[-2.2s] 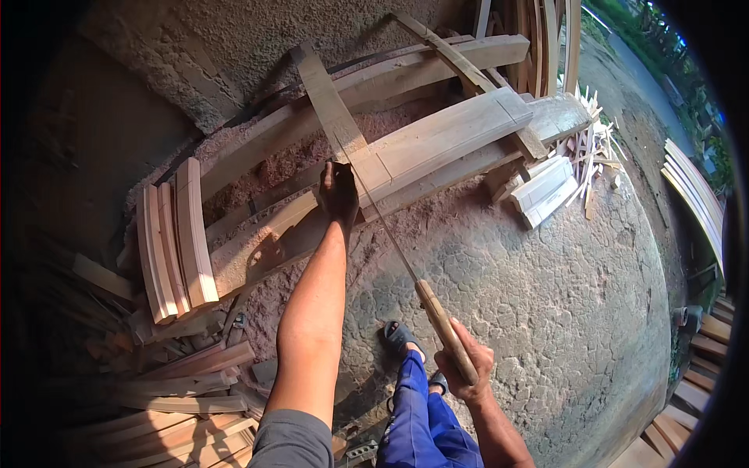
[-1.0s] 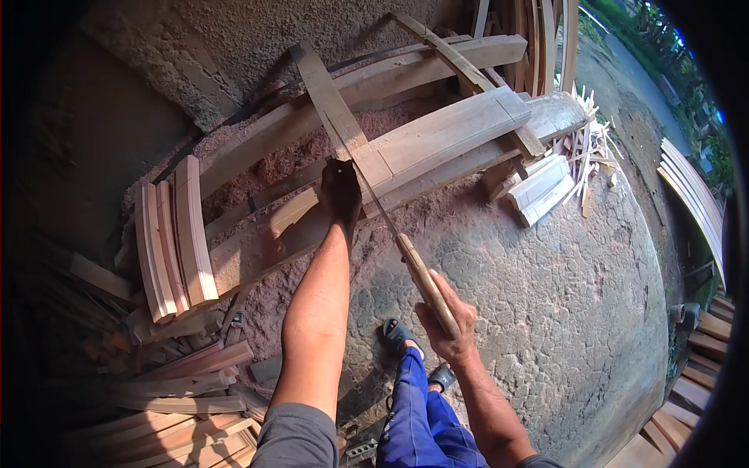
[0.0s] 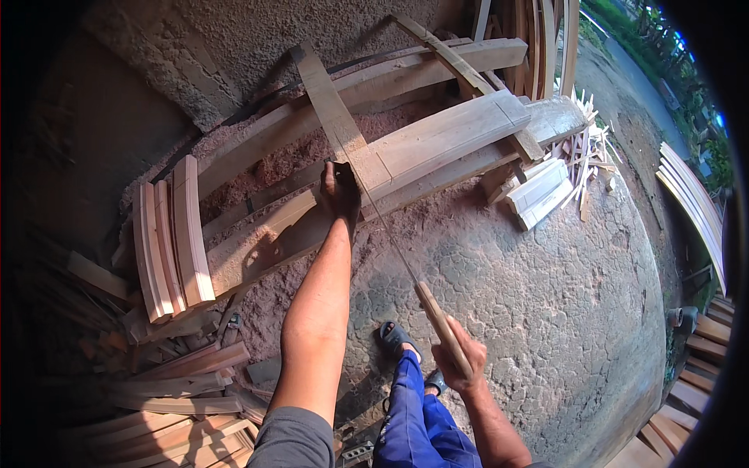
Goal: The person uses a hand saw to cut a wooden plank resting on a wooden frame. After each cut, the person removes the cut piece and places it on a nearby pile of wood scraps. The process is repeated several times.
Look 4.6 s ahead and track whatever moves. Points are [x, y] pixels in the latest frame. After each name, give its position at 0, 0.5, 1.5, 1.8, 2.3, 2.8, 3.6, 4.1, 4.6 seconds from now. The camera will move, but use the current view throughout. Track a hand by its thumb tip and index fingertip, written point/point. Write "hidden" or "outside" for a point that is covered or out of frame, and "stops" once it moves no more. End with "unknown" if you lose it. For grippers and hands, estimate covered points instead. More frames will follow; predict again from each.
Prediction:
hand saw with wooden handle: [405, 262] [414, 287] [418, 290] [403, 248] [404, 276] [419, 294] [416, 286] [419, 276] [405, 241]
right hand: [436, 348]/[449, 319] [442, 365]/[456, 338] [446, 376]/[459, 350] [436, 337]/[448, 307] [442, 360]/[456, 331] [449, 373]/[461, 347] [446, 366]/[457, 340] [446, 356]/[459, 328] [433, 332]/[446, 301]

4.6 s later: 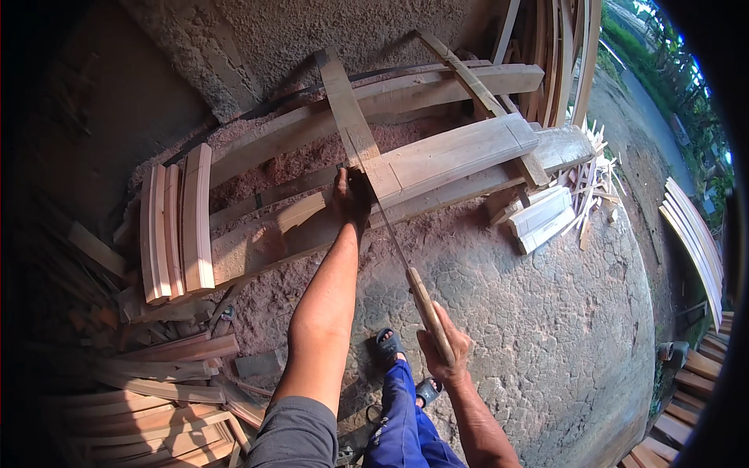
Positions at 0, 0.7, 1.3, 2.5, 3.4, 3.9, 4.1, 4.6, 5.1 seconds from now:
hand saw with wooden handle: [401, 252] [550, 310] [575, 240] [562, 188] [559, 185] [567, 199] [561, 179] [553, 155] [536, 135]
pale curved wooden plank: [451, 157] [453, 154] [457, 154] [419, 163] [433, 159] [434, 159] [434, 159] [434, 158] [413, 160]
left hand: [344, 173]/[348, 174] [426, 198]/[414, 152] [424, 180]/[434, 146] [464, 129]/[465, 128] [476, 126]/[474, 126] [479, 125]/[475, 128] [483, 125]/[479, 127] [475, 122]/[473, 123] [466, 127]/[464, 127]
right hand: [421, 341]/[436, 312] [533, 411]/[553, 394] [578, 324]/[593, 306] [589, 258]/[598, 231] [585, 256]/[594, 227] [593, 265]/[599, 240] [582, 239]/[589, 214] [572, 225]/[579, 199] [561, 210]/[568, 184]

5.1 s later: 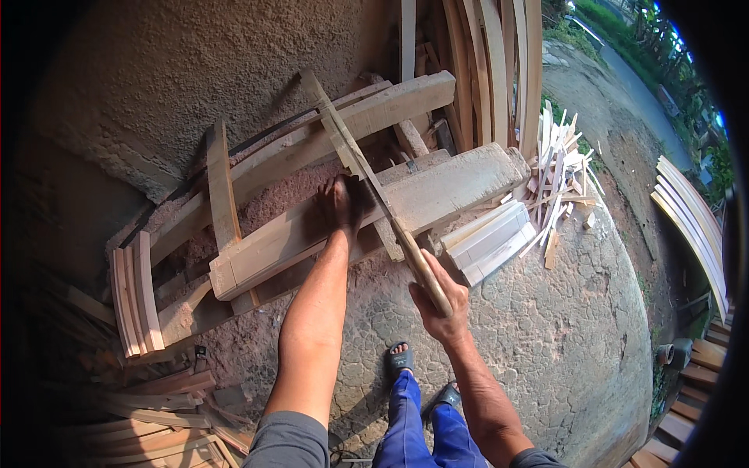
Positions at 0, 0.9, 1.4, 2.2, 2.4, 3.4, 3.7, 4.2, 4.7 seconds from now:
hand saw with wooden handle: [386, 208] [405, 215] [407, 208] [443, 305] [412, 213] [427, 268] [416, 233] [420, 252] [450, 302]
pale curved wooden plank: [296, 236] [311, 234] [312, 233] [313, 237] [318, 233] [307, 237] [309, 235] [308, 237] [315, 236]
right hand: [421, 300]/[434, 266] [432, 302]/[446, 270] [431, 297]/[445, 262] [466, 377]/[479, 353] [433, 300]/[445, 267] [452, 350]/[464, 321] [443, 327]/[456, 295] [449, 341]/[462, 312] [466, 375]/[481, 348]

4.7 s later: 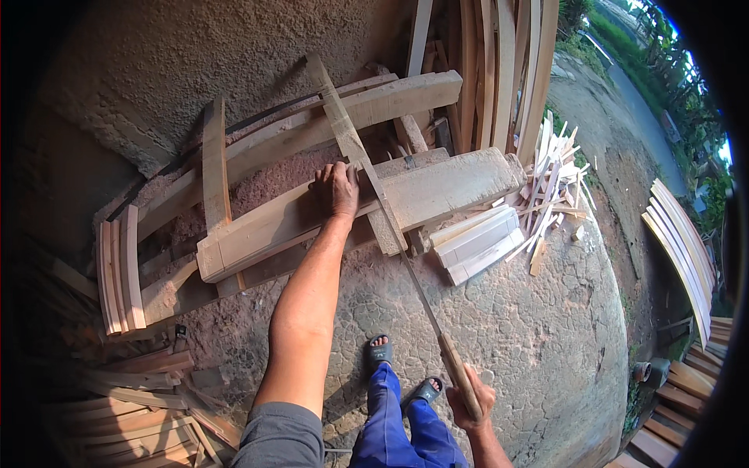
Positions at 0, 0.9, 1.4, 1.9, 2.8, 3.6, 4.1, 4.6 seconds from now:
hand saw with wooden handle: [426, 302] [448, 363] [503, 390] [479, 428] [463, 397] [394, 407] [332, 389] [348, 398]
pale curved wooden plank: [287, 225] [286, 217] [319, 271] [413, 355] [476, 302] stops
reddish curved wooden plank: [131, 268] [131, 268] [131, 268] [131, 268] [131, 268] [94, 282] [105, 258] [96, 248]
left hand: [341, 176]/[341, 173] [343, 175]/[334, 173] [310, 310]/[318, 251] [423, 371]/[421, 333] [325, 369]/[315, 358] [158, 302]/[144, 299] [146, 286]/[124, 272] [146, 278]/[149, 262]
right hand: [441, 377]/[457, 350] [458, 431]/[480, 403] [488, 434]/[501, 420] [468, 458]/[478, 450] [457, 426]/[469, 415] [400, 414]/[404, 403] [336, 411]/[346, 398] [343, 415]/[355, 404]

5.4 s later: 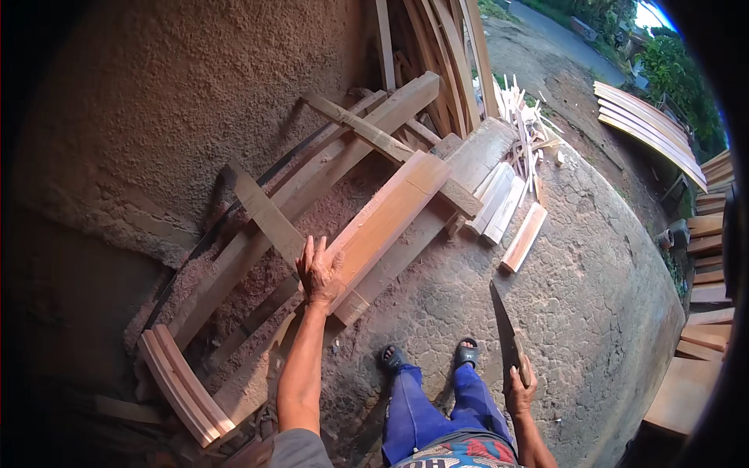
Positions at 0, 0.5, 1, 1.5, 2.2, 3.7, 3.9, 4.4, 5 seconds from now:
hand saw with wooden handle: [509, 333] [447, 276] [396, 332] [389, 335] [392, 337] [363, 318] [398, 343] stops
left hand: [341, 256]/[322, 238] [310, 272]/[306, 272] [315, 269]/[313, 270] [314, 267]/[313, 273] [317, 266]/[316, 270] [315, 267]/[314, 269] [315, 265]/[314, 271] [310, 272]/[307, 272] [315, 268]/[315, 270]
right hand: [514, 369]/[523, 355] [482, 372]/[499, 343] [443, 394]/[448, 365] [437, 397]/[441, 369] [438, 395]/[441, 367] [405, 372]/[408, 343] [448, 399]/[450, 375] [447, 403]/[448, 382] [439, 395]/[440, 373]

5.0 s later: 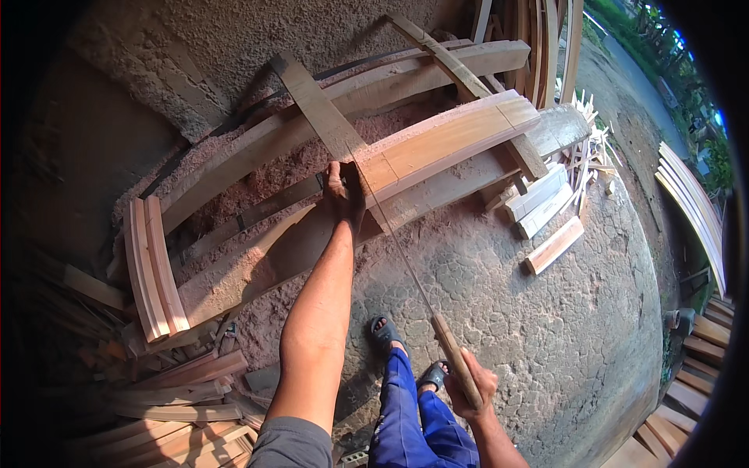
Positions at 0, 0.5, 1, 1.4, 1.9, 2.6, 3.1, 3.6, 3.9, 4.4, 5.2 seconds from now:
hand saw with wooden handle: [417, 282] [409, 255] [384, 194] [413, 267] [403, 235] [417, 277] [425, 303] [417, 277] [418, 290] [482, 286] [575, 191]
left hand: [349, 165]/[347, 170] [349, 160]/[348, 164] [355, 159]/[351, 161] [354, 162]/[352, 168] [350, 159]/[348, 164] [346, 161]/[345, 166] [344, 162]/[342, 167] [338, 162]/[342, 164] [338, 158]/[339, 164] [353, 164]/[350, 170] [486, 109]/[476, 106]
right hand: [442, 364]/[456, 334] [435, 338]/[450, 308] [409, 281]/[424, 245] [440, 348]/[456, 322] [429, 322]/[443, 291] [447, 362]/[459, 336] [452, 382]/[464, 358] [448, 368]/[461, 340] [446, 372]/[457, 347] [505, 409]/[526, 385] [597, 275]/[610, 248]

